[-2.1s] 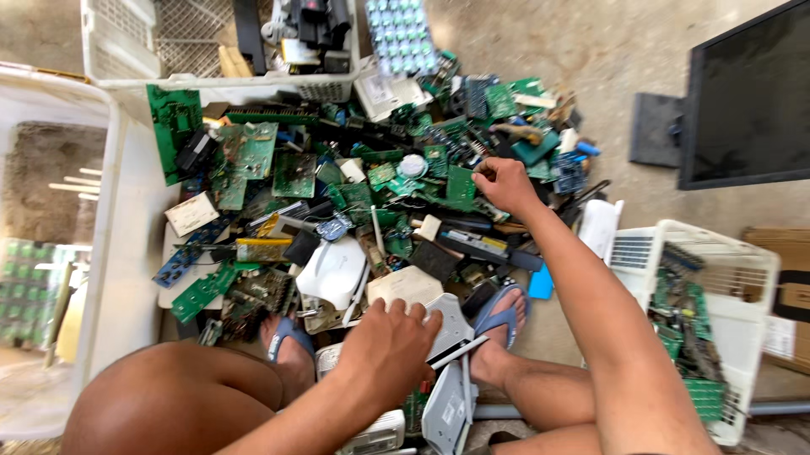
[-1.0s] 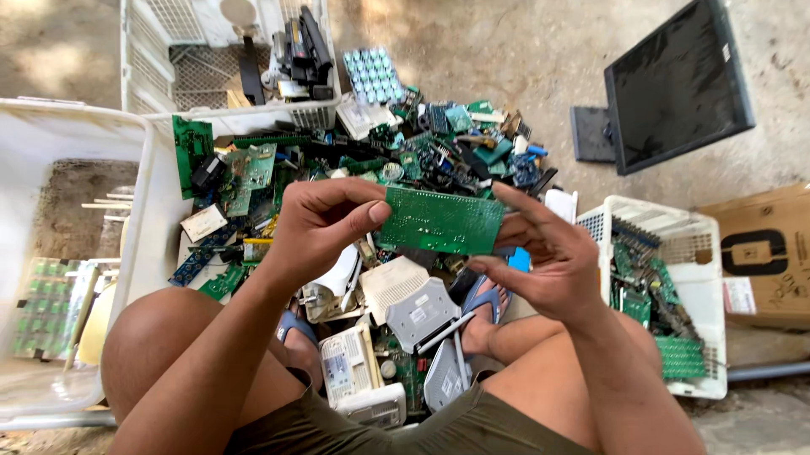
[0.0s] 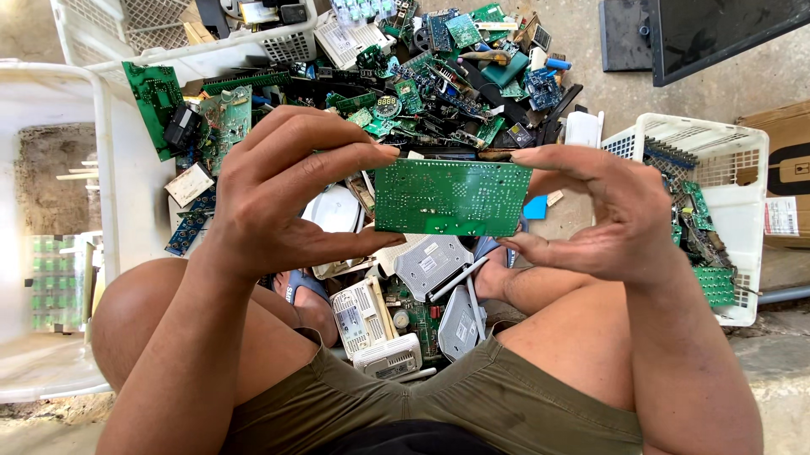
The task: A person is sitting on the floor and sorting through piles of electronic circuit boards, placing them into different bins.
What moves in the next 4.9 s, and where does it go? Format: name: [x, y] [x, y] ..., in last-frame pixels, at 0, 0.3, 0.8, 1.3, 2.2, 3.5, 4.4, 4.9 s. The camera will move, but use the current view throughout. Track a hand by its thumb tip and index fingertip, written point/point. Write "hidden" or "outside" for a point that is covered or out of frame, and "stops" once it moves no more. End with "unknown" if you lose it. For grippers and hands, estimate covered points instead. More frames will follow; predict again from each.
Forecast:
rectangular green circuit board with blue capacitor: [451, 197] [458, 199] [447, 214] [451, 216] [448, 219] [445, 225] [453, 213] [456, 179]
left hand: [407, 234]/[388, 153] [406, 238]/[393, 154] [404, 256]/[394, 170] [410, 250]/[388, 177] [406, 247]/[383, 180] [402, 265]/[383, 192] [387, 243]/[377, 245] [375, 212]/[381, 205]
right hand: [503, 232]/[534, 150] [502, 236]/[527, 162] [498, 249]/[517, 169] [497, 245]/[519, 172] [491, 253]/[516, 177] [486, 265]/[511, 184] [516, 228]/[497, 221] [531, 182]/[537, 236]

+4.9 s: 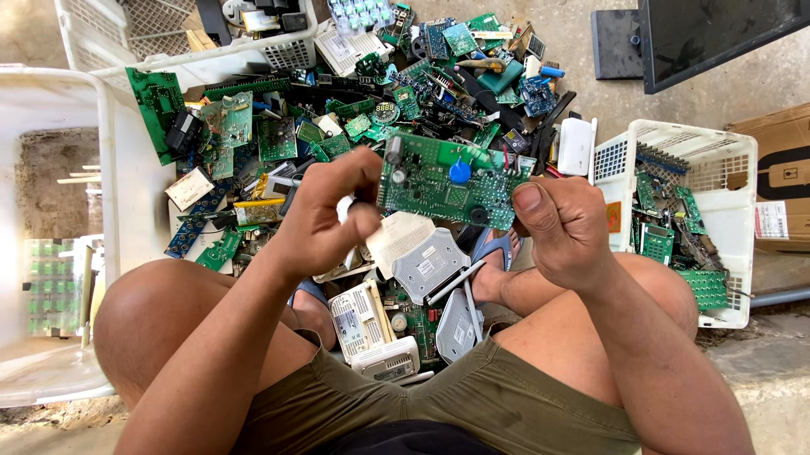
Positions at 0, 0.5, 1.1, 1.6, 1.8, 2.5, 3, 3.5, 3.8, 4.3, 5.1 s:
rectangular green circuit board with blue capacitor: [453, 181] [401, 190] [398, 187] [402, 192] [403, 192] [413, 192] [405, 193] [410, 196] [416, 199] [398, 189] [405, 193]
left hand: [375, 211]/[381, 206] [343, 161]/[382, 154] [358, 149]/[407, 121] [367, 151]/[419, 128] [364, 152]/[417, 129] [400, 165]/[423, 132] [388, 161]/[416, 142] [390, 163]/[421, 152] [383, 160]/[418, 150] [367, 145]/[411, 143] [376, 154]/[415, 138]
right hand: [526, 184]/[532, 236] [422, 262]/[398, 288] [431, 218]/[431, 213] [437, 211]/[431, 208] [451, 200]/[436, 201] [429, 197]/[432, 195] [439, 192]/[435, 195] [432, 191]/[437, 200] [433, 200]/[440, 211] [429, 209]/[427, 183] [432, 205]/[434, 203]

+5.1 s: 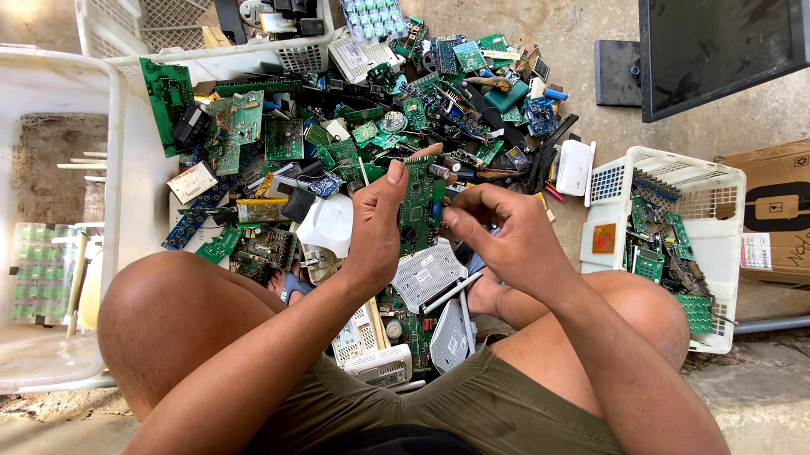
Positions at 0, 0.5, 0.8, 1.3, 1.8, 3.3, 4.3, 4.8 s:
left hand: [398, 162]/[435, 149] [400, 171]/[439, 164] [415, 185]/[443, 164] [421, 192]/[444, 165] [416, 186]/[441, 158] [415, 189]/[442, 160] [391, 163]/[438, 154] [404, 174]/[416, 129]
right hand: [448, 215]/[448, 213] [448, 212]/[444, 207] [441, 212]/[444, 207] [435, 216]/[447, 212] [438, 215]/[446, 203] [443, 210]/[444, 211] [445, 233]/[429, 205] [421, 243]/[422, 188]

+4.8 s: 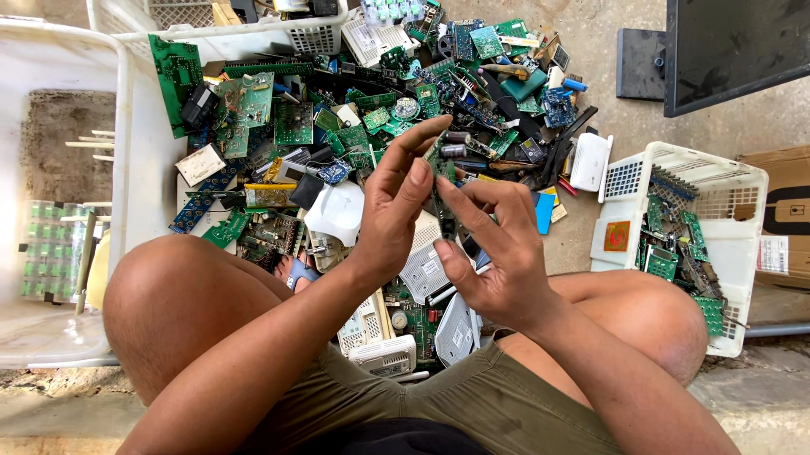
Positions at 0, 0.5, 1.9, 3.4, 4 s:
rectangular green circuit board with blue capacitor: [442, 183] [472, 178] hidden hidden hidden
L-shaped green circuit board with grey back: hidden hidden hidden [390, 103] [475, 131]
left hand: [425, 164]/[438, 117] [440, 185]/[420, 124] [447, 263]/[433, 236] [450, 313]/[443, 306] [436, 120]/[440, 80]
right hand: [440, 237]/[444, 180] [514, 189]/[523, 180] [638, 217]/[641, 217] [407, 108]/[402, 103] [500, 153]/[500, 139]

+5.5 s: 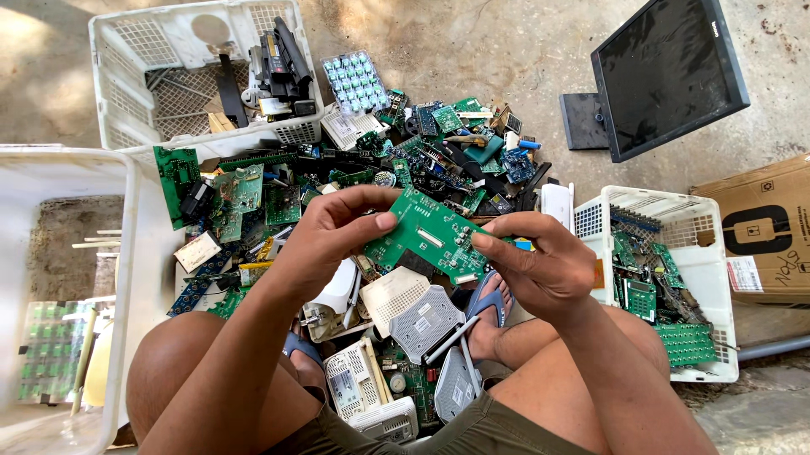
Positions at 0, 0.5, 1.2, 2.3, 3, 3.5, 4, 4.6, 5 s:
L-shaped green circuit board with grey back: [430, 236] [427, 202] [431, 202] [409, 226] [427, 241] [424, 232] [422, 220] [636, 252] [628, 240]
left hand: [389, 216]/[404, 201] [381, 210]/[385, 200] [384, 211]/[389, 203] [356, 199]/[361, 179] [347, 217]/[370, 192] [343, 222]/[368, 193] [344, 209]/[362, 181] [369, 198]/[380, 194] [362, 215]/[368, 212]
right hand: [487, 244]/[480, 241] [473, 242]/[462, 228] [483, 240]/[472, 221] [438, 285]/[426, 262] [470, 309]/[479, 242] [467, 292]/[472, 230] [469, 272]/[473, 219] [639, 276]/[639, 275] [625, 262]/[627, 261]

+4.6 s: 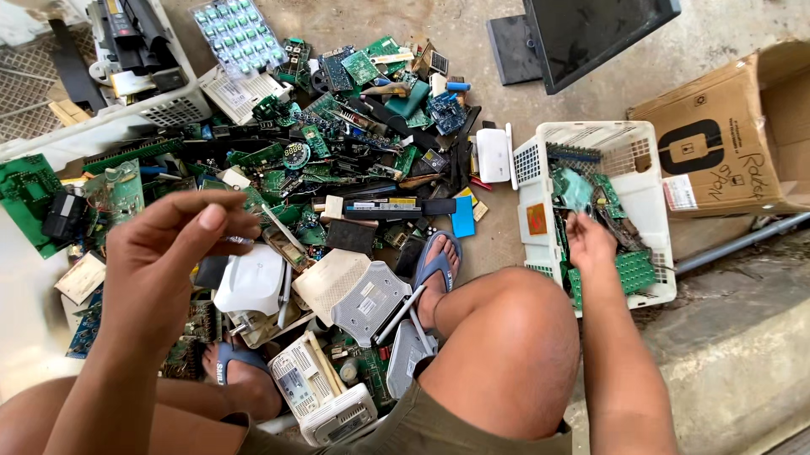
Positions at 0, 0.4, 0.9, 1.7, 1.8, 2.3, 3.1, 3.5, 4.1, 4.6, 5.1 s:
L-shaped green circuit board with grey back: [575, 191] [567, 176] [567, 176] hidden hidden hidden hidden hidden hidden hidden hidden
square green circuit board with amber corner: hidden hidden hidden hidden hidden hidden [288, 142] [249, 196] [262, 208] [257, 218] [261, 216]
left hand: [215, 212]/[238, 199] [238, 221]/[252, 211] [229, 244]/[238, 234] [186, 170]/[200, 169] [128, 163]/[154, 165] outside [138, 205]/[145, 163] [180, 226]/[188, 203] [192, 227]/[200, 204] [184, 220]/[199, 209] [184, 219]/[203, 212]
right hand: [579, 215]/[579, 214] [568, 197]/[570, 196] [553, 188]/[553, 187] [484, 132]/[477, 122] [433, 141]/[421, 133] [261, 207]/[266, 203] [336, 143]/[338, 137] [340, 204]/[338, 194] [321, 221]/[315, 201] [317, 230]/[312, 208] [324, 224]/[321, 205]

